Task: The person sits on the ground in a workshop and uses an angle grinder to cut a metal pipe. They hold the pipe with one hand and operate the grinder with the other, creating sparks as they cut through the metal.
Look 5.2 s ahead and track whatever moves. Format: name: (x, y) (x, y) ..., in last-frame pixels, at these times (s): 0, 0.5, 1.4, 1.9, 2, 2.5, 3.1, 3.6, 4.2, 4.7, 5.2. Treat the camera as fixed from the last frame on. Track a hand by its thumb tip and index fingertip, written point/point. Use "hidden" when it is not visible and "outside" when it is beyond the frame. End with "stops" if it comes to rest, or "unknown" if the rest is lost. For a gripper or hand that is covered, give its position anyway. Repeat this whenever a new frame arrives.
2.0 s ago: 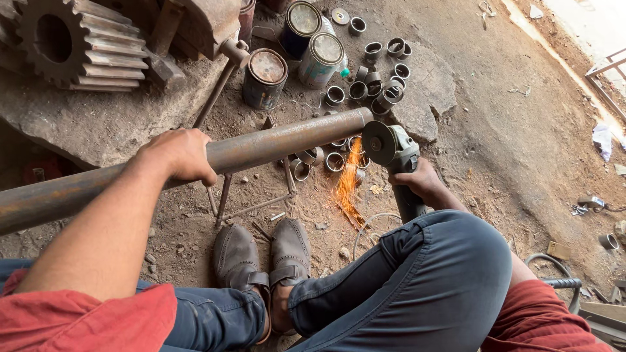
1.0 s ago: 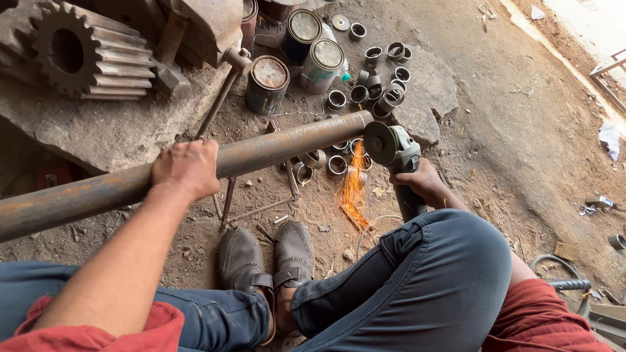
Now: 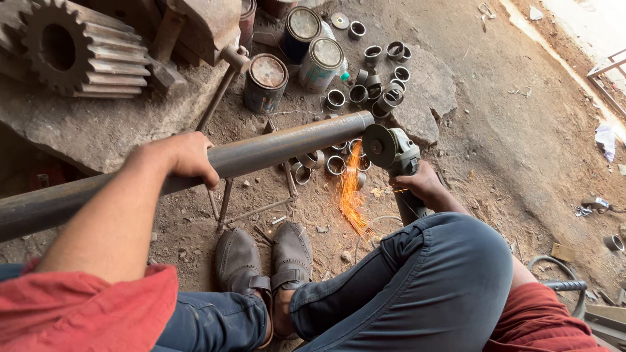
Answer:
left hand: (212, 189)/(211, 164) (199, 161)/(203, 159) (209, 185)/(206, 160) (198, 171)/(198, 159) (193, 163)/(198, 160) (197, 176)/(200, 164) (205, 190)/(204, 163) (204, 191)/(208, 169) (198, 158)/(201, 156) (200, 179)/(202, 164) (207, 189)/(204, 162)

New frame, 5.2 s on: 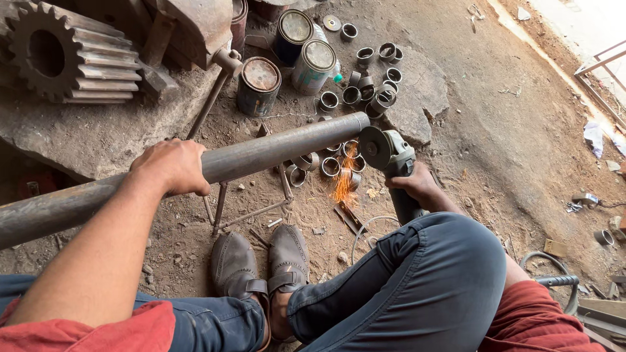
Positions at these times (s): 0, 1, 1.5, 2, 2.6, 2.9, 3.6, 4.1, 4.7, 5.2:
left hand: (202, 194)/(198, 167) (207, 195)/(191, 164) (196, 189)/(192, 168) (205, 196)/(203, 163) (201, 194)/(196, 155) (190, 168)/(197, 153) (192, 186)/(192, 169) (199, 196)/(199, 167) (194, 182)/(191, 159) (194, 189)/(190, 169)

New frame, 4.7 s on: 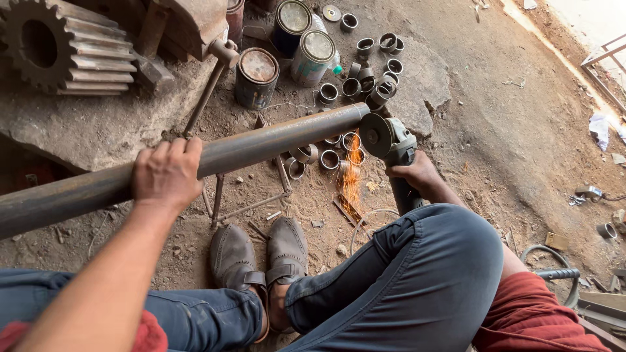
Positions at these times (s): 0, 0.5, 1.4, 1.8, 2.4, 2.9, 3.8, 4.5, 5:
left hand: (193, 173)/(189, 149) (192, 179)/(188, 159) (196, 185)/(201, 166) (196, 184)/(188, 152) (190, 168)/(192, 154) (198, 182)/(196, 158) (190, 171)/(191, 158) (201, 183)/(196, 159) (205, 179)/(189, 148)

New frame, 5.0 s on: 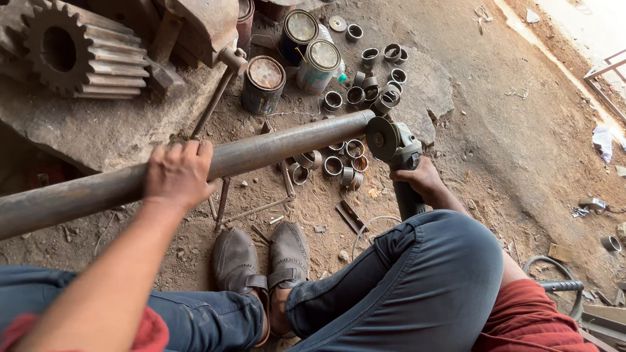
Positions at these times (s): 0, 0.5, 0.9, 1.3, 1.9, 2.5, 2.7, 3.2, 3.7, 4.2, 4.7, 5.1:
left hand: (212, 185)/(197, 154) (195, 182)/(195, 166) (203, 191)/(200, 166) (203, 191)/(205, 168) (205, 178)/(195, 148) (193, 179)/(195, 166) (198, 185)/(198, 164) (205, 192)/(207, 159) (201, 189)/(206, 171) (211, 182)/(195, 156) (195, 174)/(194, 164) (202, 184)/(198, 164)

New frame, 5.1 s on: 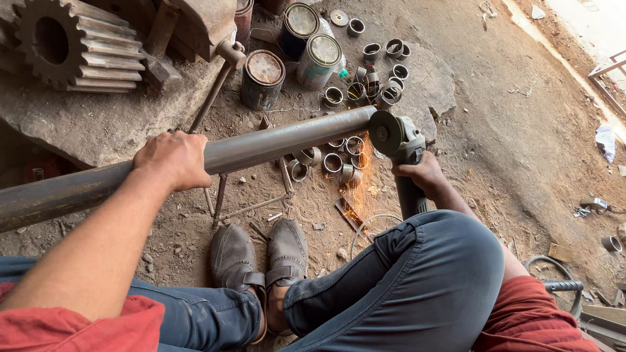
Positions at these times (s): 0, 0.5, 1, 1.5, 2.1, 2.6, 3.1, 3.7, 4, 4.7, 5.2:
long rusty metal pipe: (215, 156) (213, 158) (213, 158) (212, 159) (191, 166) (202, 164) (204, 165) (205, 165) (211, 164) stops
angle grinder: (407, 153) (406, 152) (407, 153) (424, 121) (408, 143) (393, 146) (388, 145) (388, 143) (390, 135) (390, 142) (388, 146)
left hand: (201, 180)/(197, 159) (204, 187)/(200, 160) (200, 181)/(205, 167) (193, 158)/(201, 143) (171, 194)/(174, 164) (199, 188)/(206, 157) (201, 187)/(206, 157) (201, 186)/(205, 155) (203, 177)/(209, 145) (196, 161)/(204, 142) (195, 160)/(203, 141)
right hand: (396, 171)/(399, 164) (396, 171)/(400, 163) (395, 172)/(400, 166) (414, 137)/(415, 126) (398, 162)/(399, 151) (383, 163)/(389, 157) (380, 164)/(388, 158) (380, 162)/(383, 158) (381, 155)/(384, 153) (381, 163)/(386, 156) (380, 166)/(384, 159)

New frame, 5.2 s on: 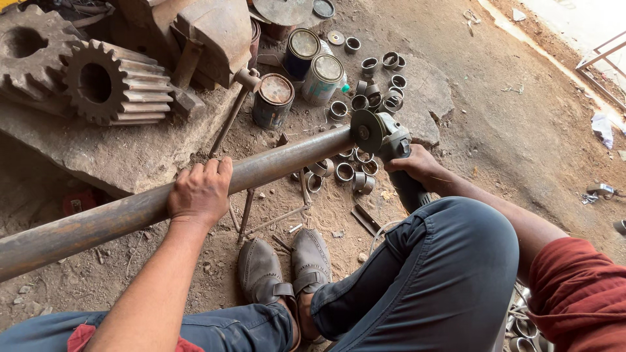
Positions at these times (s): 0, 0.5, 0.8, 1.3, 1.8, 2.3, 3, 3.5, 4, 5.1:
left hand: (216, 177)/(221, 158) (208, 187)/(215, 173) (220, 200)/(221, 175) (222, 203)/(218, 178) (222, 202)/(219, 176) (222, 202)/(220, 175) (224, 188)/(221, 155) (210, 187)/(216, 173) (216, 194)/(221, 174) (225, 202)/(225, 170)

